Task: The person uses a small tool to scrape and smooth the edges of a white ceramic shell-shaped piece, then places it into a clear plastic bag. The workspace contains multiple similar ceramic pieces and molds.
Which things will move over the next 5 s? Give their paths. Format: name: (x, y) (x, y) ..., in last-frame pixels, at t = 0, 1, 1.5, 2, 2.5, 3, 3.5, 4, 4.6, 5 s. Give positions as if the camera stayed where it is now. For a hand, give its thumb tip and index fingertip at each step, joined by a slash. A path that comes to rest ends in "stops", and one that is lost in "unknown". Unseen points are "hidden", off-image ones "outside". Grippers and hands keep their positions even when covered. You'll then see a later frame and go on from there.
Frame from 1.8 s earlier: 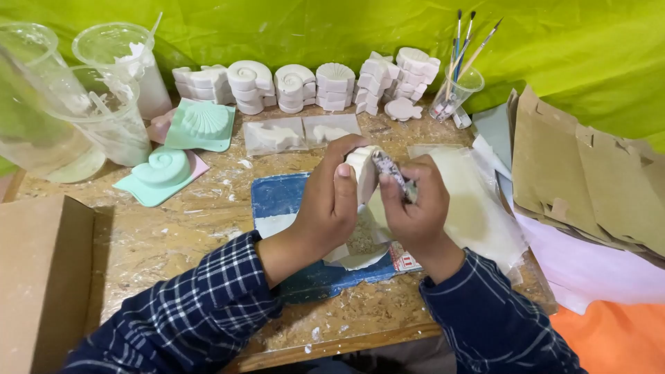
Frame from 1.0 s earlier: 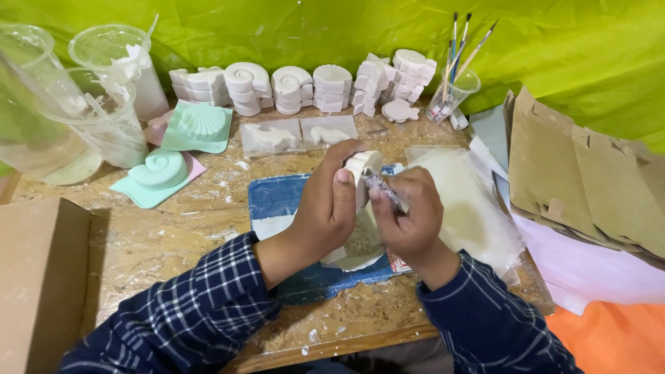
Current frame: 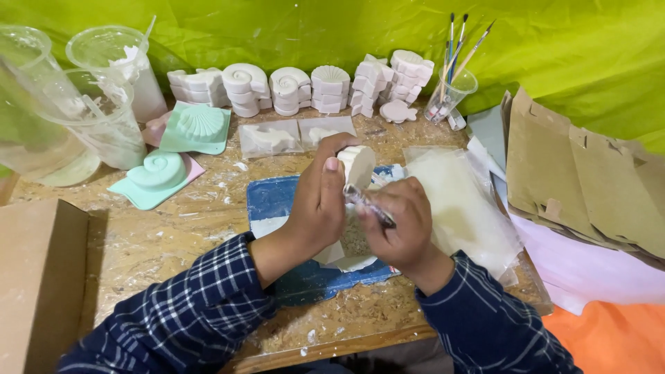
white shell-shaped ceramic piece: (357, 168) (343, 158) (340, 156) (343, 161) (342, 162) (341, 162) (353, 168) (354, 174) (359, 175) (314, 174)
small plaster-speckled scraping knife: (370, 207) (380, 179) (375, 188) (368, 198) (377, 177) (385, 168) (405, 146) (383, 157) (383, 172) (379, 181)
left hand: (324, 159)/(360, 139) (302, 144)/(341, 118) (297, 141)/(337, 118) (300, 140)/(344, 123) (306, 144)/(346, 131) (311, 146)/(345, 137) (324, 145)/(352, 141) (324, 140)/(349, 158) (374, 208)/(348, 146) (301, 171)/(292, 151)
right hand: (363, 205)/(366, 202) (378, 179)/(381, 179) (371, 190)/(375, 187) (360, 199)/(365, 193) (375, 179)/(376, 175) (379, 167)/(386, 163) (405, 148)/(399, 144) (363, 163)/(369, 144) (369, 154)/(365, 171) (388, 184)/(378, 173)

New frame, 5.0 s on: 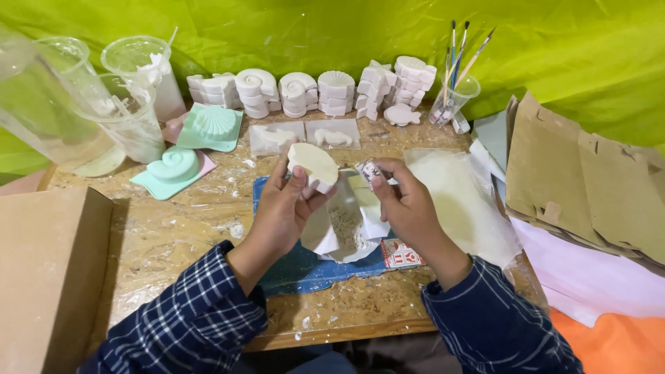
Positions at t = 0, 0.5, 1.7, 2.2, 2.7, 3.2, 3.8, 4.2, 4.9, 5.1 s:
white shell-shaped ceramic piece: (313, 167) (323, 174) (318, 173) (320, 174) (326, 178) (330, 184) (317, 190) (313, 195) (321, 199) (320, 198)
small plaster-speckled scraping knife: (374, 177) (366, 186) (358, 197) (360, 197) (368, 190) (372, 186) (359, 195) (339, 220) (361, 197) (352, 211)
left hand: (299, 163)/(295, 147) (327, 190)/(305, 144) (327, 192)/(300, 145) (328, 193)/(303, 144) (325, 187)/(312, 140) (314, 185)/(322, 149) (292, 172)/(330, 163) (294, 174)/(330, 165) (302, 179)/(340, 172) (302, 177)/(338, 169)
right hand: (382, 178)/(374, 169) (359, 185)/(355, 170) (351, 194)/(347, 181) (355, 195)/(351, 180) (361, 190)/(358, 176) (366, 183)/(363, 170) (353, 196)/(348, 182) (336, 220)/(334, 210) (358, 195)/(356, 184) (350, 211)/(346, 200)

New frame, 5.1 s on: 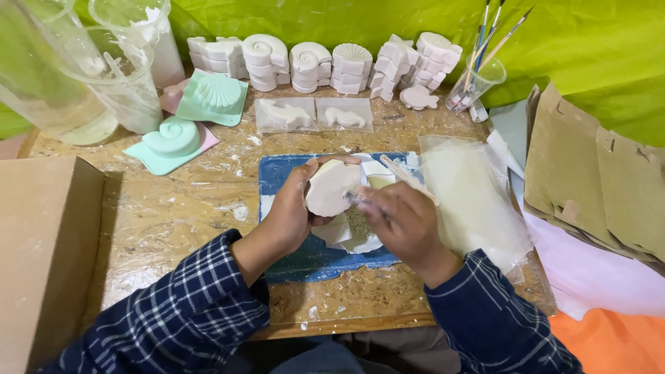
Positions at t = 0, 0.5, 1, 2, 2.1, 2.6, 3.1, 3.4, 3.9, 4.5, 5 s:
white shell-shaped ceramic piece: (334, 188) (335, 190) (336, 193) (332, 189) (334, 190) (331, 188) (328, 186) (329, 185) (328, 186) (372, 148) (376, 123)
small plaster-speckled scraping knife: (368, 205) (363, 203) (380, 190) (371, 199) (377, 195) (372, 196) (367, 207) (372, 195) (364, 199) (413, 165) (404, 155)
left hand: (316, 164)/(355, 158) (318, 169)/(358, 163) (317, 168)/(357, 169) (312, 165)/(355, 159) (314, 168)/(357, 162) (314, 164)/(357, 156) (310, 164)/(353, 153) (308, 165)/(351, 152) (303, 168)/(343, 154) (343, 126)/(392, 115) (359, 104)/(387, 97)
right hand: (365, 204)/(363, 192) (360, 203)/(361, 193) (376, 187)/(377, 175) (370, 198)/(369, 190) (374, 193)/(376, 187) (372, 196)/(370, 185) (363, 206)/(364, 200) (366, 196)/(368, 188) (363, 198)/(362, 190) (407, 162)/(410, 155) (399, 161)/(410, 142)

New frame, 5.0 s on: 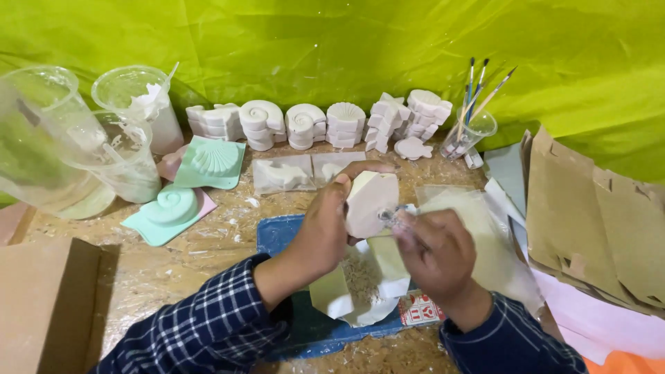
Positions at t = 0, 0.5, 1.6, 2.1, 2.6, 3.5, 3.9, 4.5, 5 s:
small plaster-speckled scraping knife: (401, 226) (395, 236) (405, 218) (403, 222) (400, 227) (392, 240) (401, 223) (409, 217) (405, 224)
left hand: (352, 188)/(380, 175) (338, 176)/(380, 165) (334, 186)/(367, 154) (340, 190)/(365, 159) (346, 196)/(364, 164) (336, 195)/(360, 158) (336, 194)/(369, 161) (345, 188)/(385, 170) (353, 187)/(392, 175)
right hand: (396, 231)/(407, 215) (390, 241)/(399, 225) (401, 217)/(405, 210) (399, 222)/(402, 215) (394, 232)/(401, 217) (389, 243)/(392, 230) (396, 224)/(403, 216) (405, 217)/(409, 209) (398, 224)/(406, 218)

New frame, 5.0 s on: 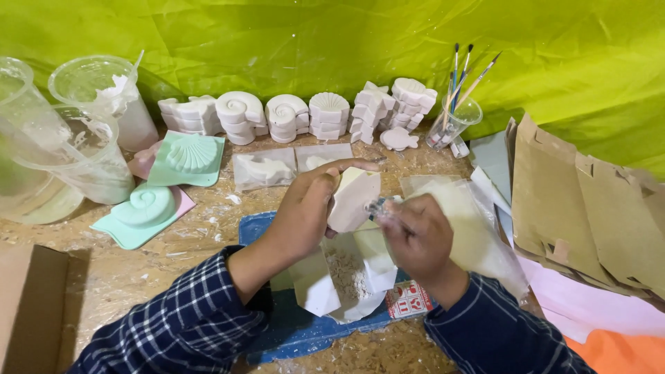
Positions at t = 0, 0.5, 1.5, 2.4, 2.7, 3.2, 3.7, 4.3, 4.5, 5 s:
white shell-shaped ceramic piece: (353, 199) (361, 207) (352, 199) (351, 195) (352, 196) (352, 193) (352, 196) (361, 204) (370, 217) (374, 224)
small plaster-speckled scraping knife: (391, 216) (388, 222) (381, 224) (367, 237) (398, 207) (396, 205) (392, 206) (385, 233) (404, 207) (403, 220)
left hand: (334, 180)/(375, 166) (344, 184)/(383, 174) (328, 179)/(370, 159) (321, 173)/(363, 149) (320, 186)/(356, 158) (320, 188)/(345, 148) (331, 202)/(348, 159) (337, 205)/(361, 168) (346, 209)/(373, 177) (352, 213)/(383, 189)
right hand: (384, 215)/(392, 210) (383, 220)/(389, 214) (378, 223)/(382, 214) (373, 236)/(374, 232) (390, 205)/(397, 195) (388, 203)/(395, 195) (388, 205)/(394, 201) (380, 230)/(383, 220) (396, 207)/(405, 200) (397, 216)/(403, 204)

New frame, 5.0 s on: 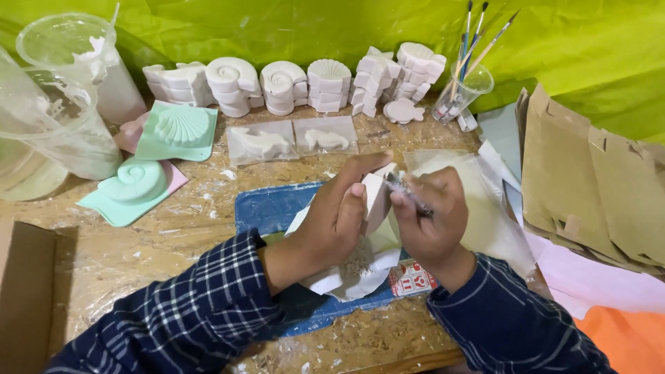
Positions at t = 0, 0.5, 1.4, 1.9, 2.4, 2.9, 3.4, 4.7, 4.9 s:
white shell-shaped ceramic piece: (377, 197) (376, 192) (375, 194) (372, 181) (365, 179) (360, 177) (355, 173) stops
small plaster-speckled scraping knife: (408, 193) (397, 201) (402, 197) (375, 220) (369, 227) (372, 220) (380, 210) (396, 188) (371, 219)
left hand: (354, 184)/(388, 159) (348, 173)/(387, 149) (347, 178)/(383, 151) (341, 167)/(377, 142) (333, 161)/(372, 133) (320, 162)/(363, 131) (313, 162)/(354, 130) (311, 161)/(349, 126) (309, 163)/(347, 128)
right hand: (402, 190)/(408, 176) (395, 198)/(399, 187) (397, 194)/(404, 186) (378, 220)/(381, 211) (367, 223)/(368, 218) (374, 221)/(376, 214) (381, 210)/(384, 201) (390, 185)/(396, 179) (371, 220)/(375, 213)

